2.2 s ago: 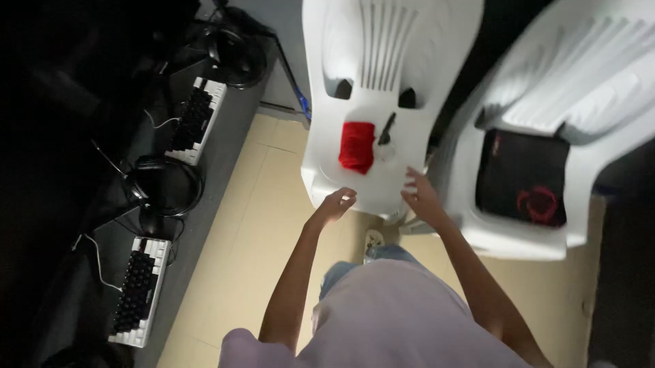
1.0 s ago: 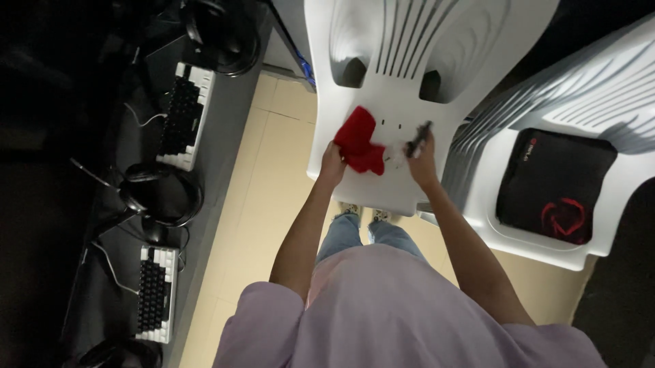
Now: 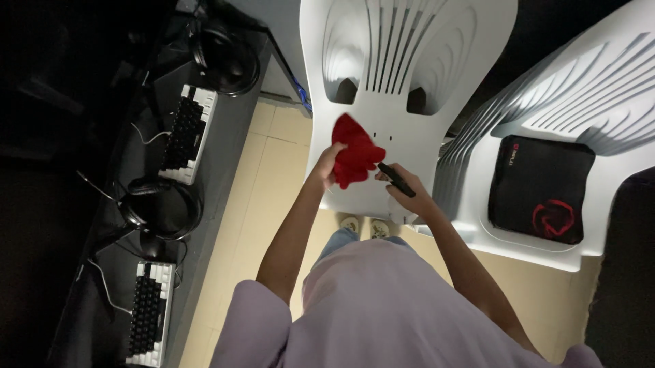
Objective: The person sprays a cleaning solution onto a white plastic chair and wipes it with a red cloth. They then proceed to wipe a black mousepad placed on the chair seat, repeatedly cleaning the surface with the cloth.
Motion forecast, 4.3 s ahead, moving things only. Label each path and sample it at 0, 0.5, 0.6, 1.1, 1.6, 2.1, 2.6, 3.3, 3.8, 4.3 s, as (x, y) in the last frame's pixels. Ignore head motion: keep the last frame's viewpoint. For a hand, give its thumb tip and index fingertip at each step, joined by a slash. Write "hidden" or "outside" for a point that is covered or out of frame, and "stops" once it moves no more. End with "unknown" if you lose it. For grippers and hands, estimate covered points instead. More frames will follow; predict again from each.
red cloth: (355, 152) (362, 143) (363, 138) (365, 134) (371, 149) (370, 135) (372, 135) (369, 130) (371, 125) (380, 119)
clear spray bottle with black trigger: (400, 192) (403, 190) (401, 188) (405, 191) (405, 194) (407, 197) (408, 195) (410, 193) (411, 181) (417, 176)
left hand: (345, 145)/(353, 144) (349, 130)/(356, 127) (347, 129)/(353, 126) (345, 129)/(362, 126) (353, 129)/(367, 128) (345, 122)/(365, 121) (349, 119)/(369, 118) (365, 120)/(363, 119) (360, 108)/(363, 105) (370, 102)/(380, 92)
right hand: (389, 186)/(381, 173) (389, 181)/(389, 175) (392, 182)/(386, 171) (397, 183)/(391, 173) (398, 187)/(394, 176) (400, 189)/(396, 177) (400, 187)/(398, 180) (400, 185)/(399, 167) (404, 173)/(401, 152) (420, 168)/(414, 147)

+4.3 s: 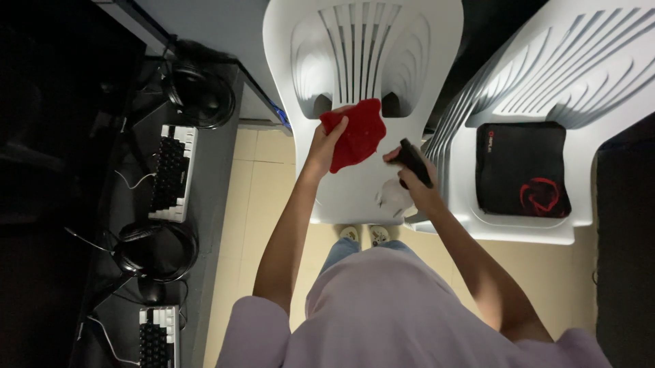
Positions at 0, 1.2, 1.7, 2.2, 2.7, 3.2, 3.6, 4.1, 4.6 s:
red cloth: (357, 133) (360, 119) (358, 99) (362, 102) (364, 124) (359, 119) (352, 128) (350, 122) (352, 118)
clear spray bottle with black trigger: (402, 181) (410, 191) (405, 196) (407, 188) (409, 192) (418, 190) (411, 188) (411, 190) (409, 198)
left hand: (346, 117)/(354, 106) (349, 105)/(357, 99) (329, 73)/(347, 53) (342, 77)/(351, 75) (365, 99)/(372, 90) (344, 110)/(355, 105) (349, 122)/(357, 96) (342, 121)/(364, 91) (343, 112)/(370, 90)
right hand: (404, 173)/(395, 153) (399, 180)/(395, 171) (396, 188)/(392, 178) (402, 178)/(398, 163) (398, 181)/(396, 177) (409, 180)/(402, 169) (403, 179)/(393, 162) (402, 182)/(398, 176) (400, 191)/(391, 179)

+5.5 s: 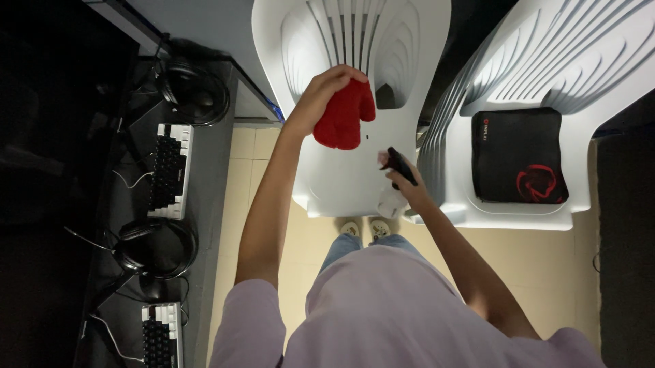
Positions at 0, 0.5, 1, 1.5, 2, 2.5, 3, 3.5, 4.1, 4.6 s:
red cloth: (343, 113) (348, 123) (367, 125) (374, 140) (371, 131) (369, 126) (361, 99) (347, 74) (341, 96) (368, 78)
clear spray bottle with black trigger: (396, 184) (391, 166) (406, 158) (408, 153) (409, 151) (419, 153) (405, 156) (406, 159) (404, 169) (401, 175)
left hand: (345, 79)/(363, 84) (332, 99)/(343, 90) (354, 136)/(354, 110) (372, 125)/(378, 120) (359, 104)/(366, 100) (346, 98)/(350, 82) (345, 50)/(351, 46) (329, 12)/(353, 39) (361, 68)/(354, 42) (343, 32)/(339, 9)
right hand: (389, 175)/(387, 158) (387, 145)/(384, 136) (397, 132)/(393, 128) (397, 135)/(407, 109) (400, 133)/(396, 124) (407, 132)/(406, 128) (387, 139)/(387, 129) (394, 143)/(394, 138) (391, 149)/(395, 145) (385, 155)/(391, 149)

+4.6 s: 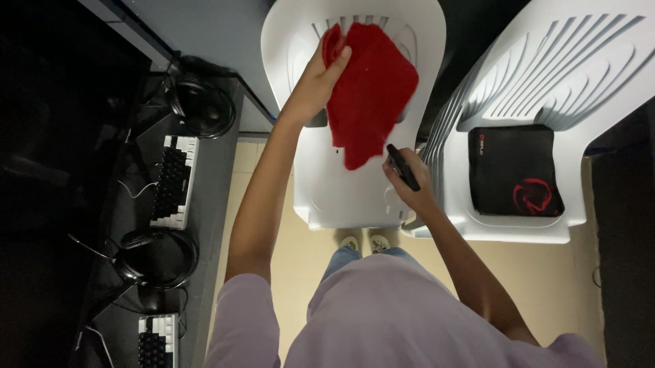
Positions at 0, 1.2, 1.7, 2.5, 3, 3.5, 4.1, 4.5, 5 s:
red cloth: (369, 92) (352, 61) (375, 151) (343, 106) (341, 126) (330, 110) (318, 109) (315, 112) (323, 128)
clear spray bottle with black trigger: (401, 185) (403, 189) (408, 200) (395, 188) (393, 170) (381, 176) (363, 177) (362, 172) (359, 156)
left hand: (347, 50)/(343, 30) (282, 28)/(305, 7) (352, 150)/(350, 146) (341, 100)/(331, 82) (345, 102)/(331, 83) (330, 96)/(328, 88) (312, 93)/(315, 88) (306, 87)/(312, 77) (318, 108)/(321, 94)
right hand: (386, 165)/(392, 160) (385, 170)/(391, 172) (389, 181)/(394, 176) (376, 174)/(382, 170) (373, 153)/(382, 152) (360, 156)/(367, 160) (343, 158)/(352, 159) (345, 155)/(355, 155) (343, 158)/(357, 133)

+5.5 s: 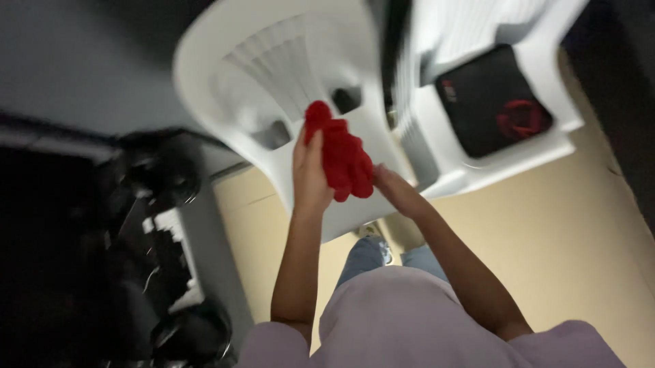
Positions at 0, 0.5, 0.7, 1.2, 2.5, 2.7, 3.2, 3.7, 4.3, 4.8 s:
red cloth: (342, 155) (477, 150) (527, 160) (633, 173) (650, 173) outside outside (621, 169) (555, 45) (501, 95)
left hand: (316, 133)/(318, 114) (464, 126)/(469, 105) (533, 134)/(536, 113) (601, 118)/(568, 86) (585, 126)/(589, 110) (592, 132)/(580, 121) outside (613, 149)/(621, 136) (509, 86)/(518, 72) (480, 100)/(468, 95)
right hand: (380, 165)/(359, 169) (528, 159)/(485, 150) (571, 181)/(531, 172) outside outside outside outside (650, 174)/outside (591, 78)/(582, 50) (518, 86)/(519, 77)

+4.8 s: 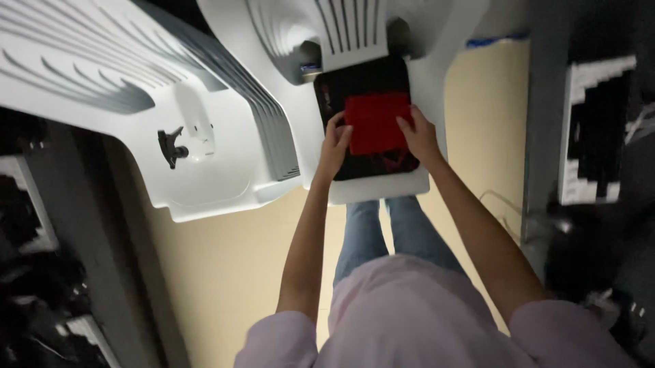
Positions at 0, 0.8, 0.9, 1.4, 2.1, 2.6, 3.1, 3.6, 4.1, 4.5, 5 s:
red cloth: (378, 123) (347, 89) (343, 89) (340, 83) (351, 128) (346, 103) (354, 98) (399, 90) (403, 90) (387, 141) (276, 157)
black mousepad with red logo: (368, 119) (368, 119) (368, 119) (368, 119) (368, 119) (368, 119) (368, 119) (368, 119) (373, 114) (328, 137) (247, 147)
left hand: (349, 125)/(344, 113) (349, 145)/(325, 133) (349, 147)/(324, 135) (352, 150)/(327, 134) (338, 154)/(326, 144) (313, 150)/(323, 145) (327, 155)/(325, 145) (347, 154)/(327, 142) (344, 144)/(326, 132) (324, 158)/(310, 129) (222, 172)/(218, 164)
right hand: (398, 118)/(410, 104) (338, 110)/(319, 93) (329, 112)/(316, 88) (326, 108)/(319, 76) (345, 155)/(337, 127) (327, 123)/(332, 92) (336, 112)/(338, 83) (387, 113)/(383, 81) (400, 103)/(427, 64) (394, 133)/(388, 128) (271, 159)/(275, 139)

